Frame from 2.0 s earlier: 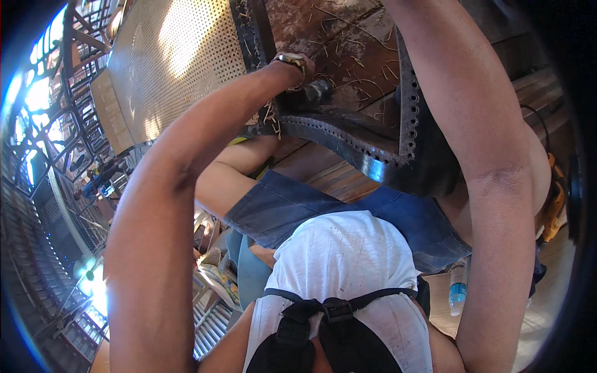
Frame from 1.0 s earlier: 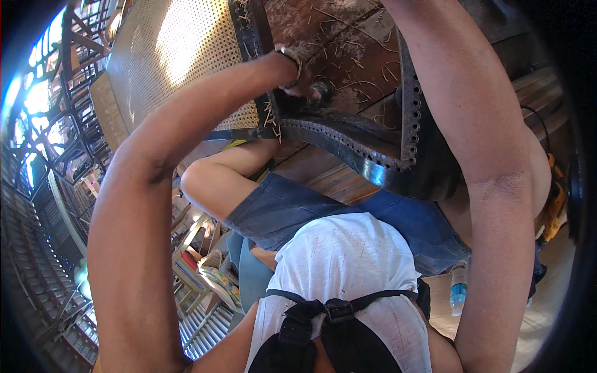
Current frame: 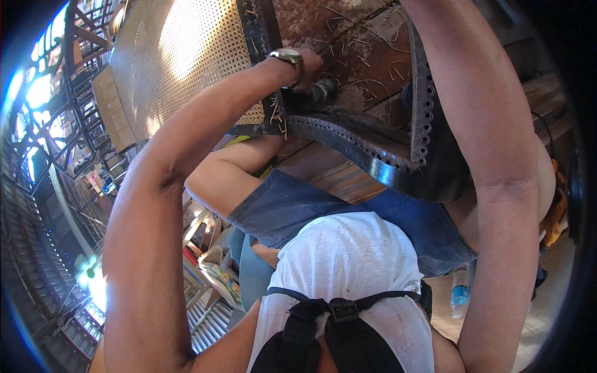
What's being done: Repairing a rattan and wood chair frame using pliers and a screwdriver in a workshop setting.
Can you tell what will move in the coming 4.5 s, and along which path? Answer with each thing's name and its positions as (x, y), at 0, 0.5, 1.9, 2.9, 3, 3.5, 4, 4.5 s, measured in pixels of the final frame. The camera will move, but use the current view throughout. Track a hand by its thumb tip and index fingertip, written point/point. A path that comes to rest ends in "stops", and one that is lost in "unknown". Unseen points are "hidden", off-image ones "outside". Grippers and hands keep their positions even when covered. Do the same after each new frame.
left hand: (309, 93)/(310, 73) (287, 106)/(267, 96) (274, 87)/(268, 86) (288, 85)/(287, 87) (287, 85)/(286, 88) (292, 87)/(292, 89) (289, 87)/(288, 89) (280, 71)/(271, 64)

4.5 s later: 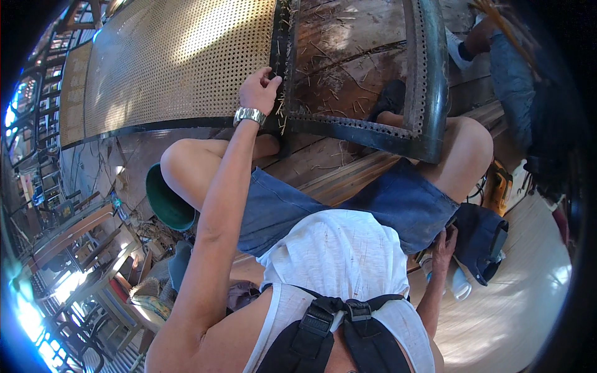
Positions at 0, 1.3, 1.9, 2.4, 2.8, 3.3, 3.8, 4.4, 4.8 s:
yellow and black pliers: hidden (314, 145) (295, 132) (300, 129) (300, 129) (297, 128) (298, 126) (287, 132) (297, 151)
left hand: (278, 80)/(270, 73) (283, 93)/(278, 85) (281, 94)/(279, 92) (280, 96)/(278, 94) (282, 97)/(280, 94) (282, 99)/(282, 96) (270, 102)/(269, 107) (296, 122)/(287, 131) (278, 119)/(287, 118)
right hand: (444, 228)/(446, 222) (306, 139)/(306, 136) (295, 132)/(294, 130) (302, 126)/(299, 124) (300, 126)/(297, 125) (296, 123)/(294, 125) (292, 121)/(288, 134) (285, 149)/(281, 148) (290, 161)/(290, 160)

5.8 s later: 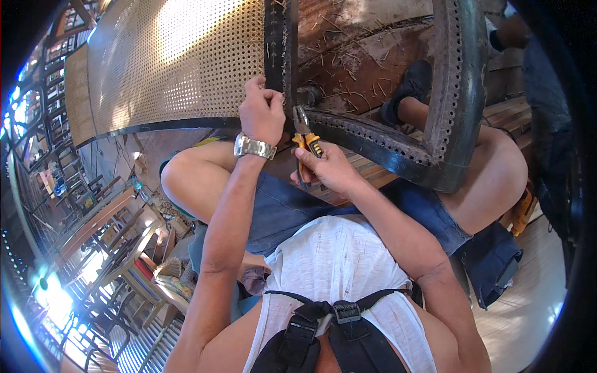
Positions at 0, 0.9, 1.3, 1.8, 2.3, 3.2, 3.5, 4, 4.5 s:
yellow and black pliers: (306, 142) (296, 134) (296, 132) (297, 128) (294, 131) (293, 163) (303, 147) (298, 136) (296, 130)
left hand: (276, 95)/(262, 78) (279, 110)/(274, 96) (286, 114)/(276, 99) (289, 111)/(275, 108) (317, 126)/(309, 136) (248, 112)/(259, 111) (286, 106)/(277, 108) (283, 104)/(277, 98) (279, 104)/(276, 104)
right hand: (297, 151)/(298, 160) (289, 144)/(287, 154) (288, 134)/(283, 145) (295, 121)/(283, 140) (291, 163)/(285, 153) (290, 179)/(291, 168) (296, 161)/(300, 158) (290, 140)/(286, 147) (287, 131)/(283, 146)

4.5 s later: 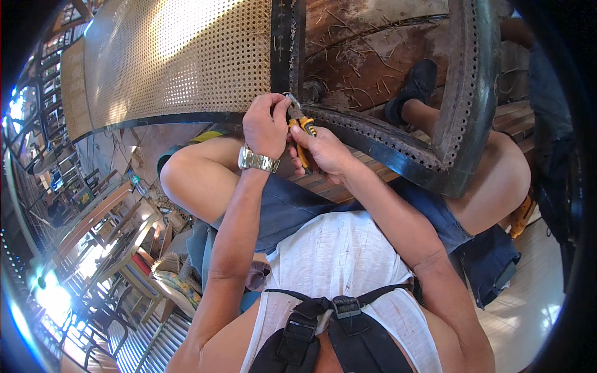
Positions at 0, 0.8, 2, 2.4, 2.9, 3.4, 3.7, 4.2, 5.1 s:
yellow and black pliers: (301, 127) (290, 149) (302, 127) (305, 126) (281, 142) (306, 157) (310, 151) (305, 142) (294, 146)
left hand: (285, 100)/(281, 99) (310, 141)/(304, 148) (295, 119)/(290, 116) (296, 116)/(293, 116) (246, 114)/(270, 114) (260, 117)/(260, 114) (291, 105)/(283, 96) (254, 125)/(252, 122) (275, 132)/(274, 110)
right hand: (292, 127)/(288, 143) (288, 161)/(280, 160) (293, 131)/(287, 140) (296, 126)/(289, 142) (275, 154)/(282, 154) (307, 173)/(312, 164) (313, 165)/(318, 157) (298, 151)/(298, 152) (291, 153)/(295, 151)

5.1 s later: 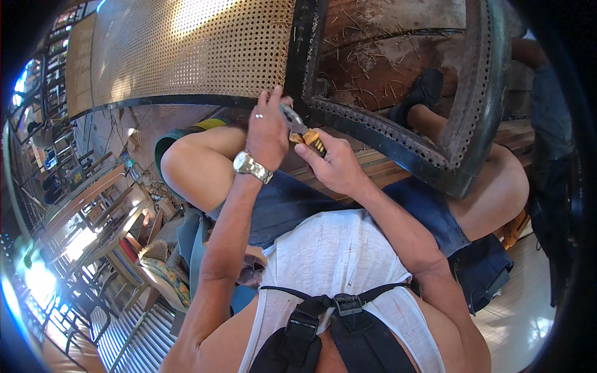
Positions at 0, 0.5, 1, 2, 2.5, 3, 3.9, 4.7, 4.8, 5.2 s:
yellow and black pliers: (304, 136) (315, 124) (289, 151) (295, 147) (311, 164) (314, 116) (315, 113) (314, 116) stops
left hand: (285, 121)/(287, 98) (300, 119)/(295, 107) (260, 116)/(267, 110) (365, 163)/(367, 126) (330, 105)/(325, 92) (297, 88)/(291, 85) (302, 102)/(296, 100) (286, 109)/(294, 105) (295, 111)/(296, 103) (335, 113)/(309, 115)
right hand: (301, 143)/(304, 141) (308, 126)/(303, 137) (289, 159)/(293, 152) (308, 180)/(306, 172) (301, 151)/(299, 144) (306, 122)/(302, 135) (308, 114)/(302, 128) (309, 118)/(302, 128) (309, 120)/(302, 129) (310, 137)/(305, 134)

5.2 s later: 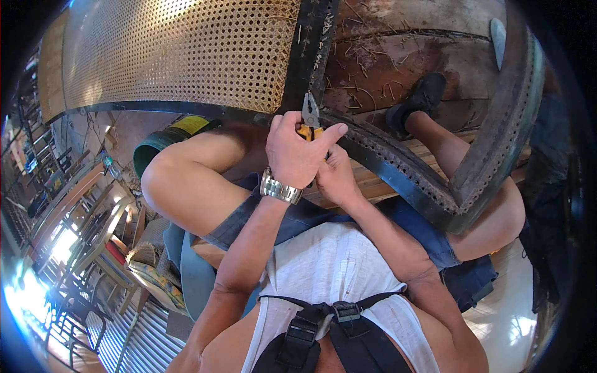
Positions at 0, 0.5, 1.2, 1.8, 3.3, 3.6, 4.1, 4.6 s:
yellow and black pliers: (312, 131) (291, 162) (467, 270) (412, 257) hidden hidden hidden hidden
black and yellow screwdriver: hidden hidden hidden hidden (394, 85) (303, 69) (335, 59) (329, 80)
left hand: (335, 128)/(304, 125) (294, 135)/(283, 139) (316, 92)/(297, 64) (323, 108)/(322, 86) (297, 101)/(296, 99) (294, 99)/(292, 91) (301, 87)/(297, 64) (287, 89)/(274, 73)
right hand: (305, 152)/(299, 146) (293, 173)/(292, 162) (466, 272)/(458, 266) (410, 262)/(414, 261) (448, 72)/(447, 57) (291, 63)/(302, 36) (327, 45)/(350, 29) (328, 73)/(349, 57)

